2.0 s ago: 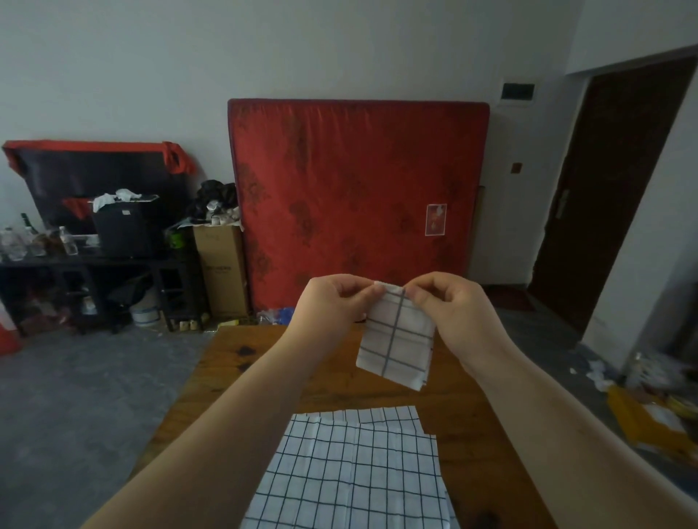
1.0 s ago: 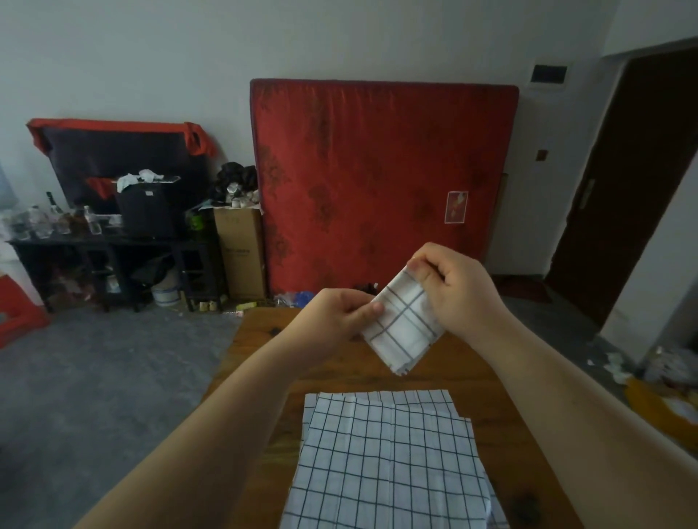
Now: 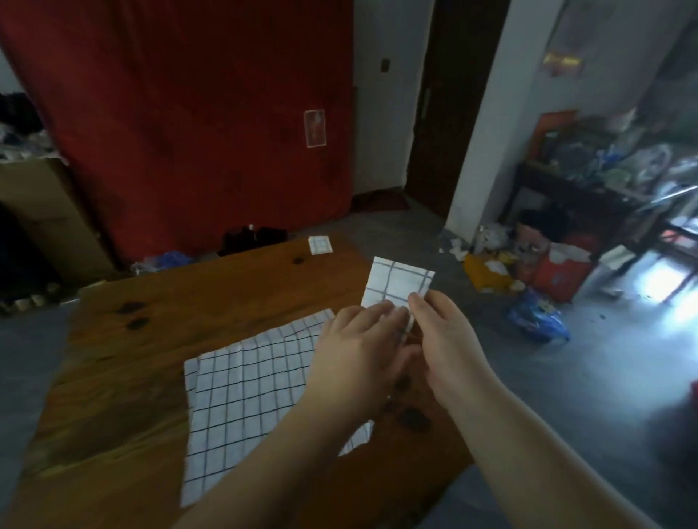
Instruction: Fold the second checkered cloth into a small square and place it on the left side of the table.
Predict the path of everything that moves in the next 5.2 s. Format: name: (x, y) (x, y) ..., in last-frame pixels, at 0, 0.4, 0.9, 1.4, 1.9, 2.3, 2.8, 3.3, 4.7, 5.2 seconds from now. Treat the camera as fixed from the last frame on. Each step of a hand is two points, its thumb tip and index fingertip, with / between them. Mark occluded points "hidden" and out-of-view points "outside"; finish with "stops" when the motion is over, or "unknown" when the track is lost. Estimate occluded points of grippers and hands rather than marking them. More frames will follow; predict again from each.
small folded checkered cloth: (395, 294) (643, 330) outside (656, 227) (554, 181) (486, 158) (393, 144) (321, 144) (275, 234) (282, 244)
left hand: (410, 340)/(407, 310) (622, 310)/(583, 294) outside (639, 231)/(638, 230) (540, 188)/(542, 186) (476, 165)/(478, 161) (388, 149)/(389, 149) (318, 151)/(319, 152) (283, 240)/(286, 251) (288, 248)/(289, 249)
right hand: (410, 292)/(399, 291) (658, 325)/(642, 316) outside (665, 244)/(660, 243) (563, 184)/(559, 183) (490, 161)/(489, 161) (397, 146)/(397, 147) (323, 146)/(324, 146) (265, 239)/(264, 243) (273, 249)/(276, 252)

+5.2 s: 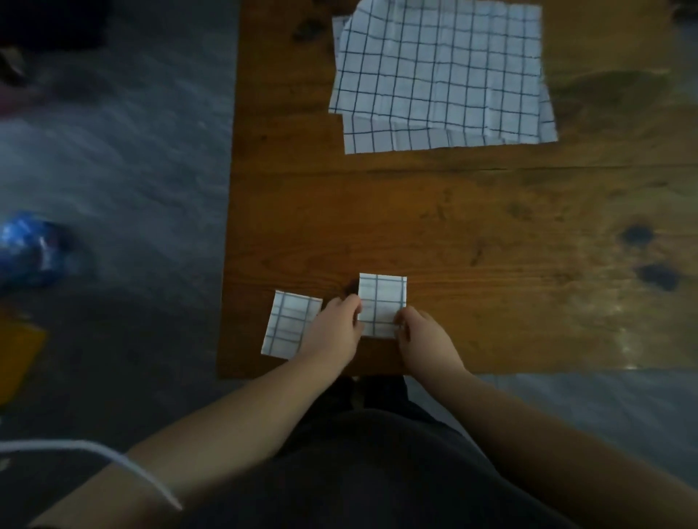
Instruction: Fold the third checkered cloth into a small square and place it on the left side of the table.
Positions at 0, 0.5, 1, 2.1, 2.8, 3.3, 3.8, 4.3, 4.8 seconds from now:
left hand: (364, 320)/(364, 310) (300, 302)/(296, 273) outside outside outside outside outside outside outside
right hand: (400, 325)/(393, 321) (349, 288)/(339, 262) outside outside outside outside outside outside outside

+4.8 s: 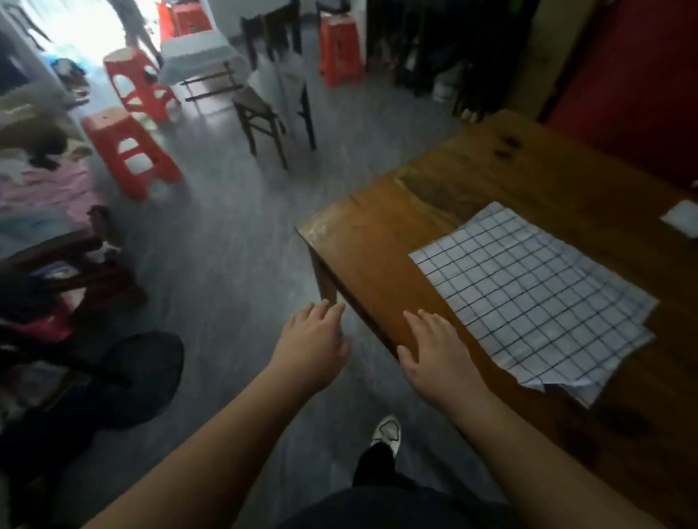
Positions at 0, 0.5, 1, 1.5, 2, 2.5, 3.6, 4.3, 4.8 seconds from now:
white checkered cloth: (529, 300) (529, 300) (515, 302) (477, 269) (477, 276) (464, 271) (449, 274) (463, 268) (483, 269)
left hand: (351, 331)/(341, 296) (452, 291)/(461, 272) (444, 294)/(465, 286) (409, 281)/(432, 286) (412, 249)/(428, 242) (387, 281)/(406, 279) (367, 262)/(368, 266) (431, 210)/(449, 203) (468, 209)/(482, 200)
right hand: (399, 341)/(408, 306) (486, 328)/(501, 314) (497, 368)/(515, 356) (495, 327)/(518, 312) (413, 293)/(424, 285) (446, 329)/(465, 312) (428, 348)/(424, 347) (522, 279)/(523, 274) (551, 258)/(553, 251)

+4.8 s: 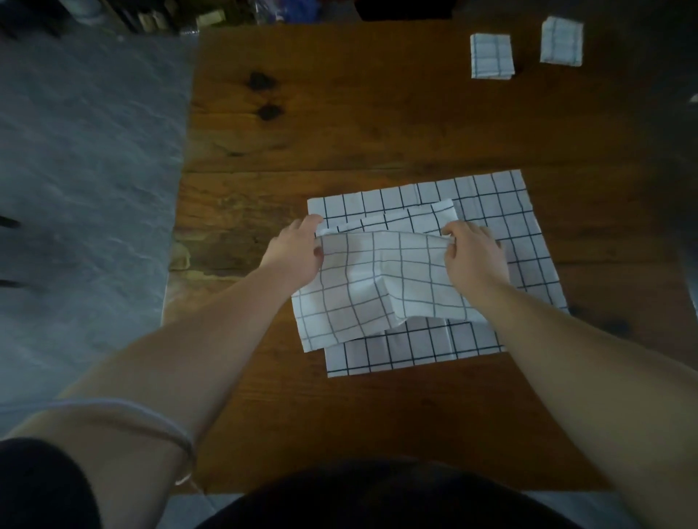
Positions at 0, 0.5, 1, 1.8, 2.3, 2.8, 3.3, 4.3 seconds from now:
white checkered cloth: (384, 281) (389, 278) (373, 275) (363, 307) (374, 324) (375, 333) (378, 333) (563, 485)
left hand: (318, 249)/(319, 219) (356, 344)/(371, 317) (340, 345)/(355, 309) (308, 371)/(330, 346) (324, 398)/(338, 358) (323, 402)/(340, 366) (311, 412)/(333, 381) (580, 371)/(559, 350)
right hand: (453, 243)/(445, 229) (491, 228)/(497, 218) (460, 314)/(461, 290) (453, 330)/(456, 335) (470, 391)/(473, 379) (410, 405)/(403, 393) (402, 387)/(398, 386) (688, 445)/(671, 387)

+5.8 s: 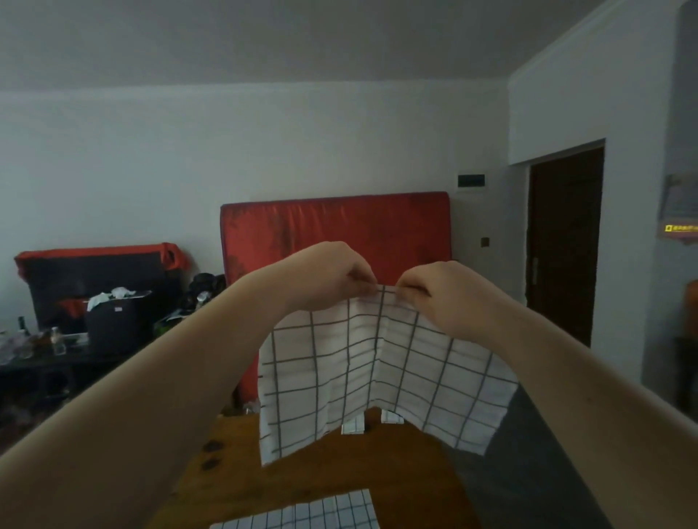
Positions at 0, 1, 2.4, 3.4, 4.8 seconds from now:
white checkered cloth: (380, 354) (347, 355) (406, 396) (384, 424) (358, 414)
left hand: (377, 284)/(376, 290) (355, 289)/(354, 297) (308, 305)/(315, 314) (376, 333)/(370, 341) (334, 314)/(343, 317)
right hand: (393, 288)/(392, 302) (467, 286)/(459, 281) (393, 316)/(391, 329) (380, 334)/(372, 323) (416, 355)/(408, 357)

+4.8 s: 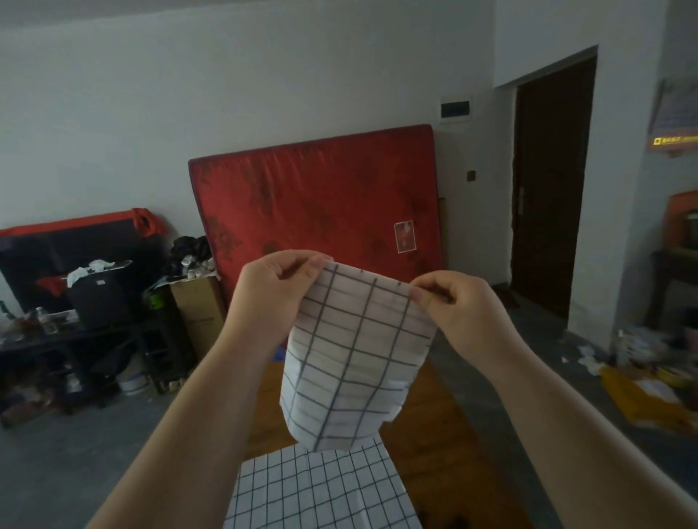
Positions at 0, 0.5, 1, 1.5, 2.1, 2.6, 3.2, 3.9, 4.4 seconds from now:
white checkered cloth: (354, 354) (367, 363) (359, 368) (355, 377) (365, 382) (368, 399) (377, 422) (384, 362) (377, 355)
left hand: (318, 254)/(328, 256) (311, 266)/(322, 268) (305, 267)/(317, 269) (341, 274)/(352, 278) (340, 276)/(353, 280) (351, 285)/(361, 291) (377, 300)/(381, 314) (326, 313)/(336, 326) (326, 311)/(332, 320)
right hand: (411, 289)/(402, 292) (424, 288)/(421, 279) (429, 290)/(420, 284) (396, 312)/(389, 305) (409, 305)/(397, 313) (389, 312)/(382, 321) (384, 299)/(381, 313) (424, 254)/(417, 271) (415, 251)/(411, 270)

